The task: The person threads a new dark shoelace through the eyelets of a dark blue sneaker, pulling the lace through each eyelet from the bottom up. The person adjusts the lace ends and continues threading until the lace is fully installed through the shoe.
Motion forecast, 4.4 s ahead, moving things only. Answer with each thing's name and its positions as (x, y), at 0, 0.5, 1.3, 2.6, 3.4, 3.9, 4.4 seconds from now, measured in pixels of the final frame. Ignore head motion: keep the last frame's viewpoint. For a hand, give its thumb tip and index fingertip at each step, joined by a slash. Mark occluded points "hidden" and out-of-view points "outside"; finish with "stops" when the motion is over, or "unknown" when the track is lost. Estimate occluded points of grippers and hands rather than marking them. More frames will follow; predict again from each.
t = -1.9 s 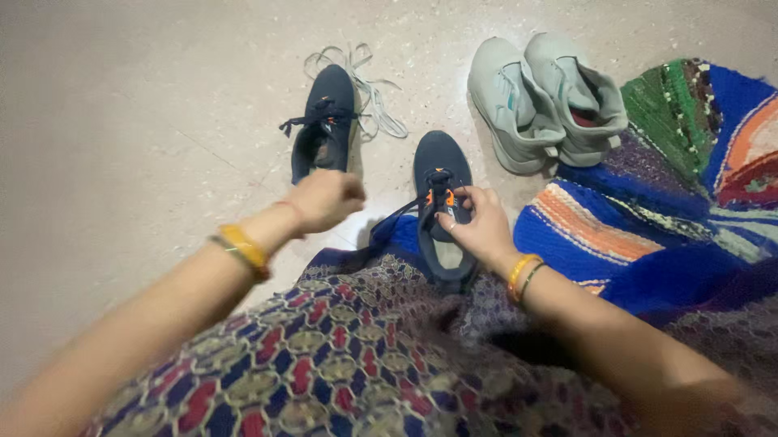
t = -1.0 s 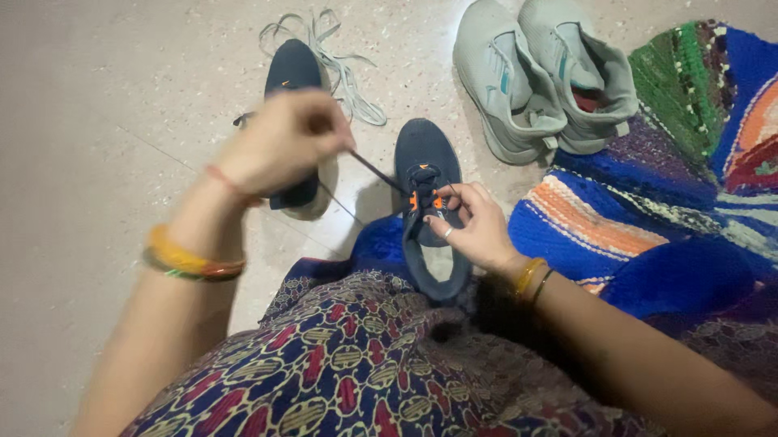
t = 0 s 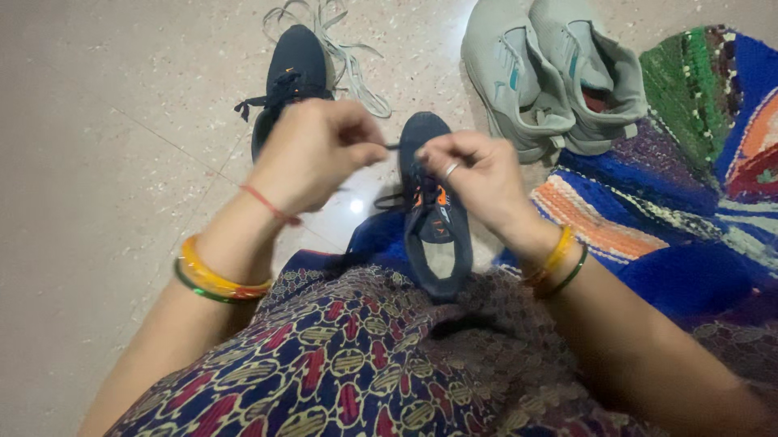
dark shoelace: (408, 168) (379, 152) (418, 173) (417, 173) (421, 179) stops
left hand: (375, 153)/(371, 146) (308, 102)/(313, 84) (428, 201)/(428, 196) (446, 194)/(441, 190) (413, 206)/(421, 200) (414, 206)/(423, 205) (411, 212)/(422, 208)
right hand: (426, 157)/(421, 153) (433, 185)/(442, 170) (453, 207)/(446, 196) (442, 199)/(445, 192) (437, 205)/(445, 198) (435, 210)/(444, 198) (431, 215)/(440, 202)

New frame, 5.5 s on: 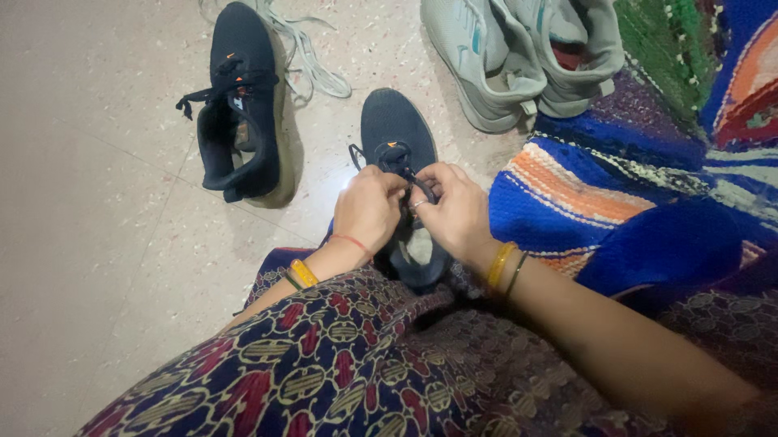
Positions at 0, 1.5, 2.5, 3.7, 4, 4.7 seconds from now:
right hand: (414, 192)/(423, 176) (418, 207)/(418, 181) (423, 190)/(424, 172) (424, 181)/(423, 169) (421, 183)/(420, 169) (420, 189)/(424, 173)

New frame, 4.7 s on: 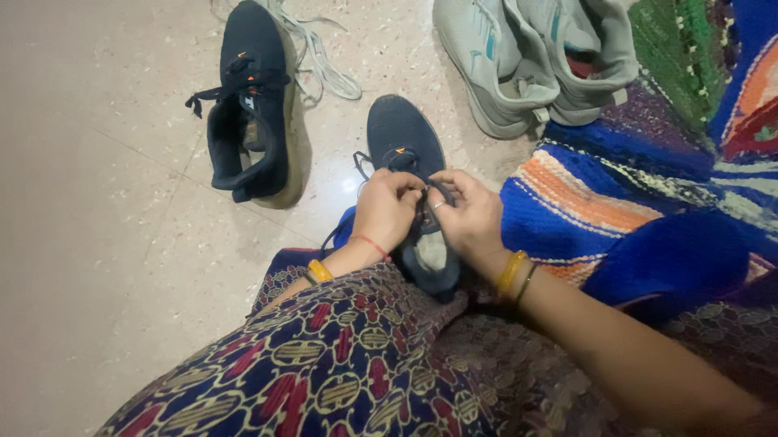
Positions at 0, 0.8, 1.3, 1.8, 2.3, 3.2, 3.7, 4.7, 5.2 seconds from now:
right hand: (432, 193)/(436, 177) (435, 190)/(434, 177) (436, 188)/(436, 174) (433, 191)/(434, 175) (432, 189)/(434, 179) (434, 190)/(436, 177) (435, 190)/(433, 178) (430, 211)/(431, 191) (426, 222)/(423, 200)

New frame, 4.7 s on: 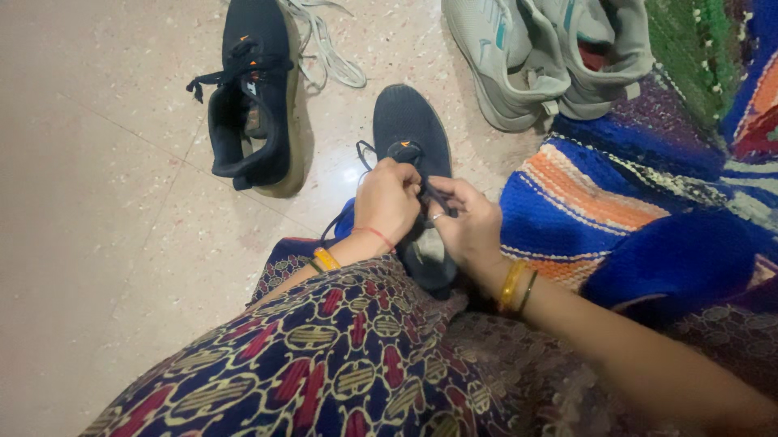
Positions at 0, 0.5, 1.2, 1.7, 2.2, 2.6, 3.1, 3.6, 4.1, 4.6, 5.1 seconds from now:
dark blue sneaker: (418, 188) (420, 188) (419, 187) (425, 187) (416, 191) (401, 179) (407, 177) (405, 173) stops
dark shoelace: (406, 154) (408, 159) (406, 155) (414, 156) (406, 157) (387, 147) (391, 143) (387, 141) (388, 137) (387, 141) (388, 133)
thin metal pin: hidden hidden hidden hidden (419, 189) (414, 184) (409, 178) (403, 171) hidden hidden hidden
left hand: (414, 186)/(416, 186) (412, 191)/(415, 187) (410, 190)/(413, 183) (419, 189)/(412, 187) (407, 195)/(412, 190) (390, 182)/(397, 172) (400, 173)/(402, 170) (396, 173)/(390, 167) (406, 166)/(401, 167) (399, 172)/(395, 172) (415, 160)/(412, 159)
right hand: (433, 202)/(435, 181) (430, 213)/(427, 190) (436, 215)/(429, 188) (440, 208)/(445, 183) (435, 222)/(429, 191) (435, 201)/(413, 160) (429, 192)/(417, 162) (431, 193)/(417, 153) (429, 203)/(421, 174) (429, 194)/(423, 144) (430, 199)/(428, 151)

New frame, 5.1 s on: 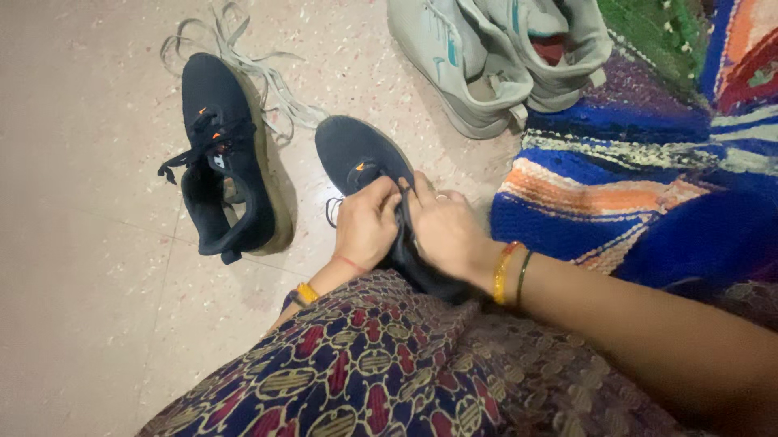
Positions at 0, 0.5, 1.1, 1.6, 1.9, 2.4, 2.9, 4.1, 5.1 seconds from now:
dark blue sneaker: (389, 208) (388, 210) (391, 210) (388, 212) (387, 209) (388, 208) (387, 209) (397, 182) (394, 182)
dark shoelace: (366, 176) (365, 186) (370, 185) (385, 192) (394, 186) (401, 183) (514, 101) (407, 154) (395, 165)
thin metal pin: hidden hidden hidden (364, 168) (360, 161) (360, 160) (360, 159) (333, 182) (358, 187)
left hand: (397, 196)/(394, 195) (378, 220)/(388, 206) (381, 212)/(385, 204) (380, 187)/(367, 179) (382, 175)/(361, 174) (381, 181)/(361, 175) (380, 180)/(360, 177) (357, 196)/(341, 188) (360, 194)/(364, 190)
right hand: (421, 228)/(409, 182) (430, 226)/(407, 179) (415, 227)/(407, 190) (399, 203)/(400, 196) (408, 183)/(405, 178) (421, 162)/(414, 161) outside (440, 123)/(449, 114) (414, 177)/(413, 168)

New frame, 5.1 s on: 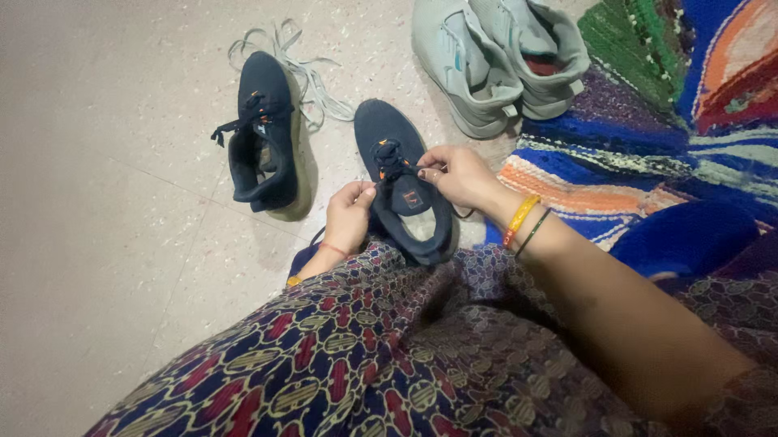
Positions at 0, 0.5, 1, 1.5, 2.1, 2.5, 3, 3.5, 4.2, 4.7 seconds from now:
dark shoelace: (405, 165) (392, 160) (388, 171) stops
left hand: (372, 192)/(376, 190) (371, 193)/(375, 192) (379, 196)/(381, 177) (381, 180)/(379, 175) (378, 178)/(373, 173) (378, 199)/(377, 190) (372, 198)/(376, 190) (381, 204)/(379, 192) (376, 197)/(374, 192) (376, 197)/(374, 191)
right hand: (420, 176)/(421, 170) (410, 166)/(398, 159) (395, 182)/(385, 171) (401, 160)/(396, 153) (393, 185)/(390, 179) (400, 184)/(398, 177) (391, 192)/(393, 189) (384, 193)/(395, 189) (397, 194)/(391, 191) (395, 195)/(390, 191)

